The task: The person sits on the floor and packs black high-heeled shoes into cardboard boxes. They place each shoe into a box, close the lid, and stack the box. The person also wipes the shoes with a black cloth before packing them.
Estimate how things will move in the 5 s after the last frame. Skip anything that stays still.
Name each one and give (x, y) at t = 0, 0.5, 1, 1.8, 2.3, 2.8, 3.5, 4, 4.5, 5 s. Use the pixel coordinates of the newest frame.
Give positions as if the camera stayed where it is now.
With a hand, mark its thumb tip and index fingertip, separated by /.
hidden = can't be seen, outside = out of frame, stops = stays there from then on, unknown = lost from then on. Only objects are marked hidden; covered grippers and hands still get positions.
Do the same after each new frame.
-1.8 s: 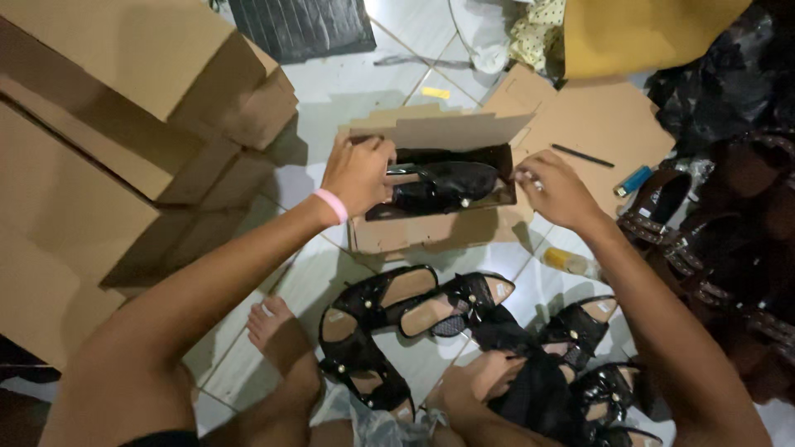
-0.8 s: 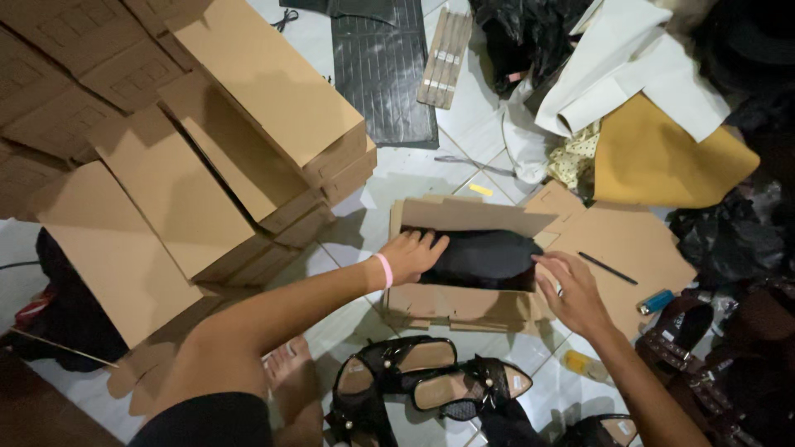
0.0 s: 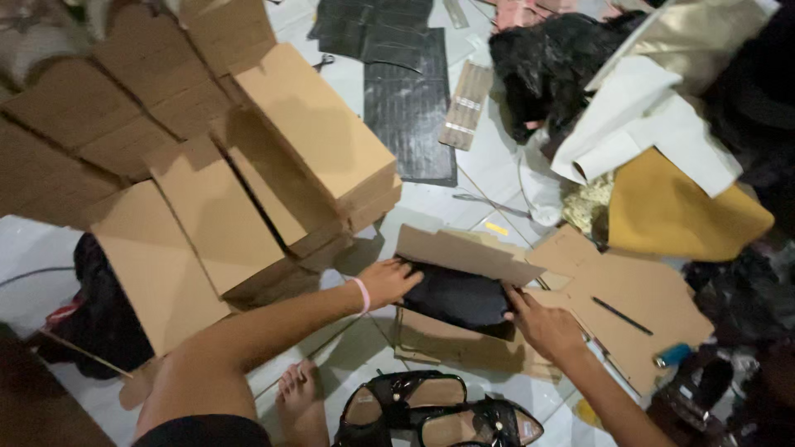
cardboard shoe box: (460, 292) (466, 292) (465, 292) (470, 290) (480, 290) (475, 291) (478, 292) (478, 289) (485, 290) (488, 295)
black shoe: (457, 299) (462, 297) (462, 298) (473, 293) (473, 293) (473, 293) (473, 293) (473, 293) hidden hidden
left hand: (400, 299)/(420, 273) (405, 287)/(413, 272) (406, 285)/(414, 276) (404, 286)/(409, 253) (413, 291)/(417, 266) (424, 305)/(408, 272) (425, 303)/(415, 254) (423, 304)/(434, 282) (420, 303)/(407, 248) (433, 314)/(445, 308)
right hand: (508, 319)/(506, 281) (514, 318)/(515, 281) (514, 319)/(506, 295) (534, 328)/(545, 293) (534, 339)/(544, 296) (522, 337)/(537, 298) (516, 335)/(524, 308) (472, 259)/(488, 204) (473, 321)/(461, 285) (486, 340)/(474, 304)

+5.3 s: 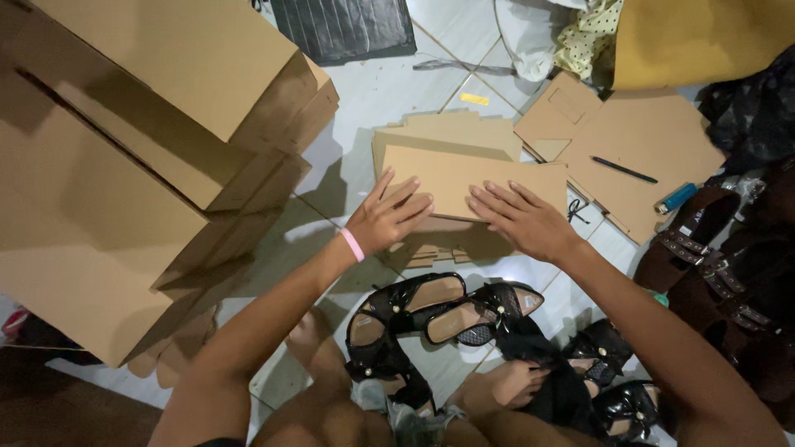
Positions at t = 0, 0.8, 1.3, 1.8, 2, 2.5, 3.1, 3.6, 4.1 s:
cardboard shoe box: (475, 189) (473, 184) (399, 93) (112, 95) (128, 77) (113, 120) stops
cardboard shoe box: hidden hidden hidden (450, 216) (450, 216) (450, 216) (470, 192) (474, 188) (473, 195)
left hand: (409, 221)/(429, 208) (424, 221)/(434, 202) (425, 213)/(338, 138) (122, 98)/(110, 83) (144, 93)/(132, 91) (125, 142)/(60, 134) (431, 238)/(439, 231) (415, 213)/(370, 144) (432, 196)/(439, 180)
right hand: (490, 231)/(472, 199) (483, 216)/(481, 150) (463, 251)/(497, 189) (408, 82)/(407, 33) (362, 19)/(344, 6) (369, 56)/(364, 26) (488, 266)/(483, 252) (523, 210)/(541, 207) (501, 187)/(509, 175)

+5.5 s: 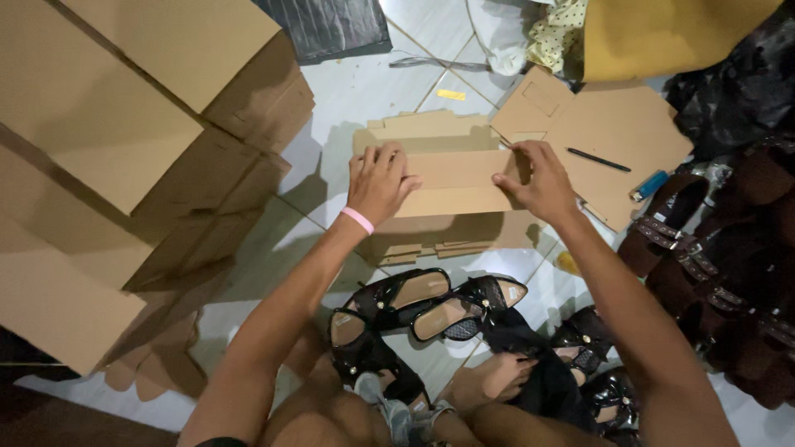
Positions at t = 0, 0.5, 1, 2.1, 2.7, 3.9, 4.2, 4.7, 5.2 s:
cardboard shoe box: (457, 186) (441, 159) (450, 172) stops
black shoe: (397, 296) (397, 296) (397, 296) (420, 242) (475, 190) (441, 217) (439, 210) (437, 164) (434, 184)
black shoe: (470, 307) (470, 307) (470, 307) (490, 237) (578, 220) (548, 217) (548, 203) (618, 166) (541, 183)
left hand: (419, 183)/(402, 164) (330, 119)/(348, 105) (372, 208)/(335, 182) (348, 261)/(363, 226) (348, 194)/(395, 161) (380, 164)/(400, 185) (359, 127)/(383, 198) (379, 176)/(389, 149) (394, 192)/(412, 141)
right hand: (497, 177)/(513, 148) (506, 184)/(537, 165) (524, 239)/(531, 220) (550, 236)/(538, 215) (668, 228)/(651, 216) (592, 217)/(574, 206) (587, 200)/(579, 194) (685, 166)/(671, 166) (606, 195)/(595, 162)

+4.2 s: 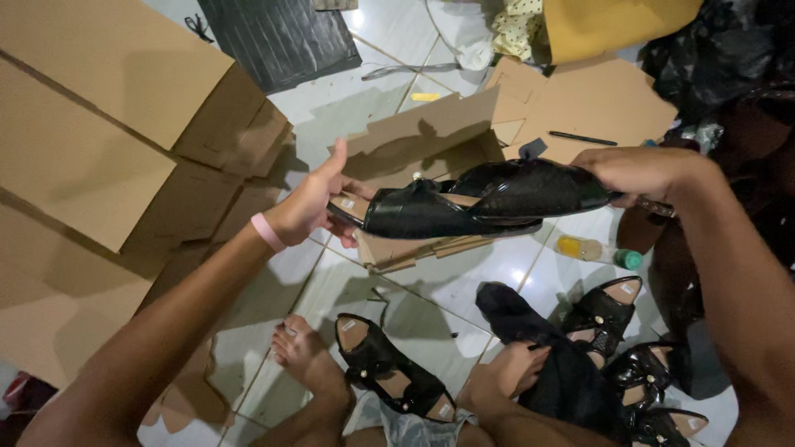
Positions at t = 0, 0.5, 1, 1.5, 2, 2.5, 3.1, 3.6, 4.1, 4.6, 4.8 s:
cardboard shoe box: (422, 161) (422, 161) (422, 161) (421, 178) (420, 179) (419, 181) (421, 181) (417, 179) (415, 181) (434, 183) (438, 185)
black shoe: (429, 211) (422, 166) (423, 186) hidden hidden hidden hidden hidden hidden hidden hidden
black shoe: (534, 189) (601, 142) (521, 170) (434, 178) (425, 185) (420, 187) (419, 183) (394, 185) (394, 185) hidden hidden
left hand: (338, 142)/(374, 207) (367, 186)/(374, 158) (387, 199)/(397, 148) (394, 213)/(409, 175) (369, 205)/(379, 188) (369, 227)/(375, 209) (389, 228)/(391, 191) (393, 224)/(366, 177) (392, 222)/(334, 177) (406, 222)/(414, 211) (402, 229)/(414, 215)
right hand: (577, 181)/(570, 176) (674, 133)/(660, 134) (595, 172)/(580, 141) (497, 192)/(467, 186) (487, 184)/(467, 165) (504, 189)/(485, 164) (482, 197)/(472, 158) (451, 185)/(450, 142) (409, 178)/(384, 144) (468, 208)/(429, 192) (469, 212)/(438, 192)

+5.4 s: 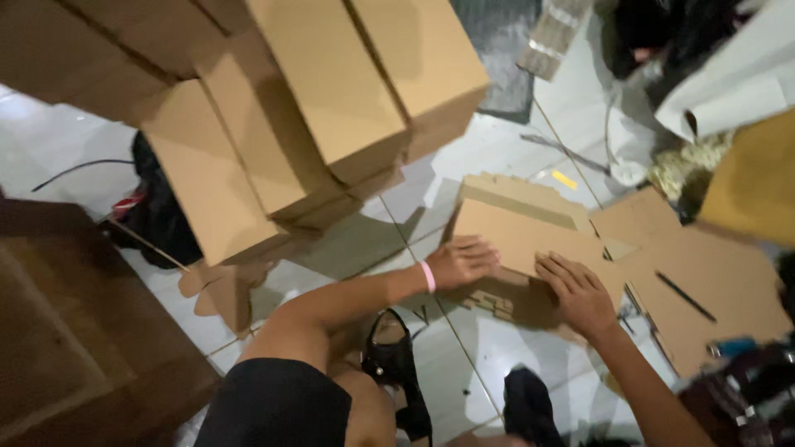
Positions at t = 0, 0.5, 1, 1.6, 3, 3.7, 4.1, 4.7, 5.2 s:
cardboard shoe box: (532, 255) (558, 203) (217, 120) (286, 104) (271, 120) stops
cardboard shoe box: hidden (511, 262) (511, 262) (511, 262) (529, 264) stops
left hand: (482, 266)/(498, 261) (505, 303)/(479, 228) (238, 154)/(186, 115) (276, 139)/(300, 123) (474, 294)/(500, 309) (478, 250)/(465, 195) (484, 254)/(493, 238) (477, 251)/(483, 248) (482, 255)/(477, 237)
right hand: (559, 295)/(540, 261) (547, 277)/(627, 228) outside (487, 46)/(471, 48) (513, 359)/(506, 344) (535, 287)/(552, 286) (548, 285)/(555, 271) (560, 296)/(564, 282) (563, 276)/(589, 256)

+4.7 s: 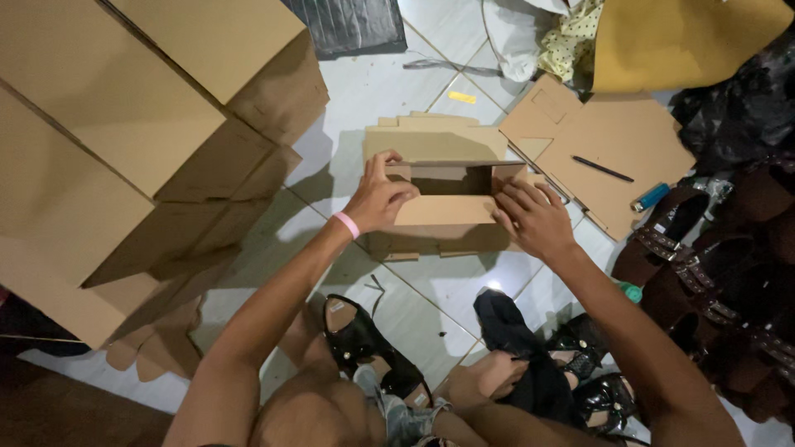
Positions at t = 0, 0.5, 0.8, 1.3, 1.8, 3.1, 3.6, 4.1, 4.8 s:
cardboard shoe box: (457, 199) (457, 197) (447, 199) (435, 173) (448, 180) stops
black shoe: (373, 351) (373, 351) (373, 351) (373, 351) (367, 350) (426, 264) (466, 244) (417, 226) (396, 269)
black shoe: (574, 348) (574, 348) (574, 348) (574, 348) (574, 348) (646, 174) (485, 101) (480, 238) (488, 281)
left hand: (410, 198)/(415, 193) (415, 201)/(403, 185) (407, 170)/(398, 152) (356, 137)/(352, 132) (375, 355)/(387, 345) (539, 116)/(583, 82) (448, 133)/(440, 78) (410, 191)/(389, 145) (397, 214)/(371, 151)
right hand: (500, 211)/(499, 196) (496, 191)/(514, 162) (501, 181)/(514, 167) (492, 222)/(485, 205) (506, 226)/(518, 184) (791, 199)/(739, 167) (561, 254)/(618, 182) (531, 283)/(538, 240) (547, 324)/(551, 311)

